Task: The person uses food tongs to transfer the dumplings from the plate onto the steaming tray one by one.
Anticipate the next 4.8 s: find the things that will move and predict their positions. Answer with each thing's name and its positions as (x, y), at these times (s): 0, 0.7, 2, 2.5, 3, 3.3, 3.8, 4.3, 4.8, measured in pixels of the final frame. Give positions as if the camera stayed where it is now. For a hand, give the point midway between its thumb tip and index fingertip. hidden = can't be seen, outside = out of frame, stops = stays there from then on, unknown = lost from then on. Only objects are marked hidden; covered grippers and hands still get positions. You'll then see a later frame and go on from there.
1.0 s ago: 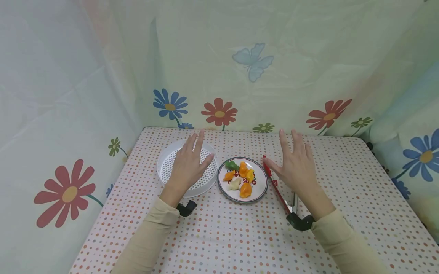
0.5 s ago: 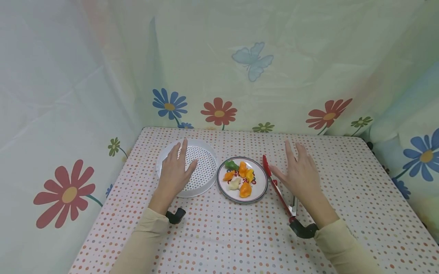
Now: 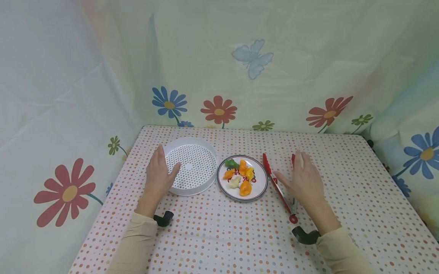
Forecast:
red-tipped metal tongs: (281, 190) (284, 186) (297, 175) (304, 176) (298, 188) (292, 190) stops
white perforated steaming tray: (189, 166) hidden (199, 168) stops
right hand: (297, 163) (299, 182) (311, 181) (319, 185) (313, 195) (310, 197) (306, 196) (308, 199) (307, 200)

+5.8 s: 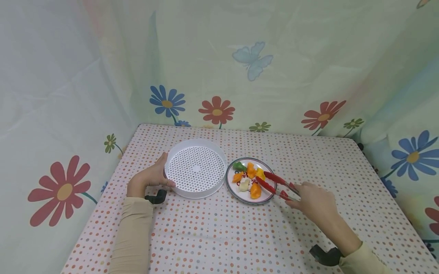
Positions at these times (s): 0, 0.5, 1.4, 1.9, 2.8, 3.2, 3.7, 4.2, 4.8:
red-tipped metal tongs: (285, 190) (282, 185) (262, 176) (238, 172) (200, 171) (195, 173) (193, 174) (196, 173) (218, 169)
yellow dumpling: (260, 174) (256, 167) (237, 160) (215, 160) (179, 163) (174, 165) stops
right hand: (302, 201) (298, 195) (278, 185) (255, 183) (215, 179) (210, 180) (208, 182) (211, 179) (232, 175)

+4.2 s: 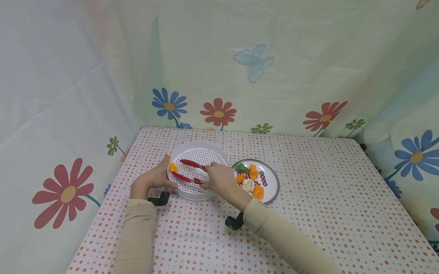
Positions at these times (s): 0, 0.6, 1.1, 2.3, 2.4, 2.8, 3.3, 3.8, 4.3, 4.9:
red-tipped metal tongs: (199, 174) (220, 170) (257, 180) (287, 204) (288, 202) (289, 196) (288, 194) stops
orange dumpling: (259, 193) (259, 193) (259, 193) (259, 193) (261, 186) (262, 179) (262, 176) stops
right hand: (213, 180) (234, 176) (271, 188) (305, 214) (305, 212) (304, 205) stops

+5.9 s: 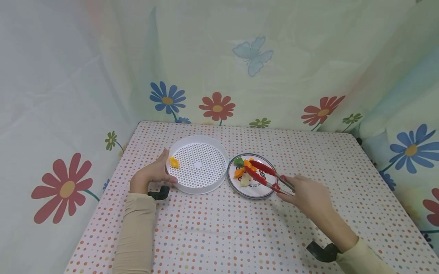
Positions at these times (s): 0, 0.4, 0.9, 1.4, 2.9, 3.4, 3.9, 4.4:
red-tipped metal tongs: (278, 182) (256, 175) (227, 164) (211, 164) (213, 165) (250, 173) (268, 195) (275, 198)
orange dumpling: (248, 164) (228, 162) (203, 156) (190, 159) (184, 159) stops
right hand: (292, 189) (271, 183) (243, 172) (226, 169) (228, 170) (265, 179) (283, 203) (291, 207)

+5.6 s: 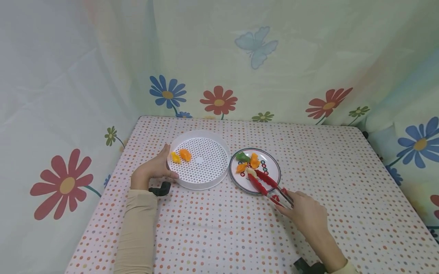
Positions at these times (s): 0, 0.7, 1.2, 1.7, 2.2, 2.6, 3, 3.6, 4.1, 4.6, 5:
red-tipped metal tongs: (276, 194) (278, 189) (268, 174) (239, 157) (221, 155) (216, 157) (215, 157) (211, 159) (213, 159) (230, 164) (270, 179)
white dumpling: (251, 172) (251, 167) (240, 152) (214, 143) (199, 147) (195, 149) (193, 151) (190, 152) stops
right hand: (293, 203) (293, 198) (283, 180) (255, 165) (237, 161) (232, 164) (230, 165) (227, 166) (228, 166) (246, 169) (284, 185)

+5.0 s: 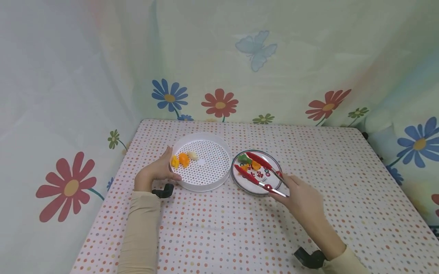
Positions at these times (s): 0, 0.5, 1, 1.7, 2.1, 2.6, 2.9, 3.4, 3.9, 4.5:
red-tipped metal tongs: (272, 180) (282, 182) (280, 180) (287, 180) (281, 176) (279, 176) (280, 177) (285, 175) (266, 163) (228, 155)
orange dumpling: (256, 164) (256, 164) (256, 164) (256, 164) (256, 164) (256, 160) (256, 160) (258, 158) (238, 147) (205, 149)
right hand: (286, 185) (297, 188) (295, 186) (300, 187) (295, 184) (294, 184) (295, 184) (300, 182) (282, 169) (243, 160)

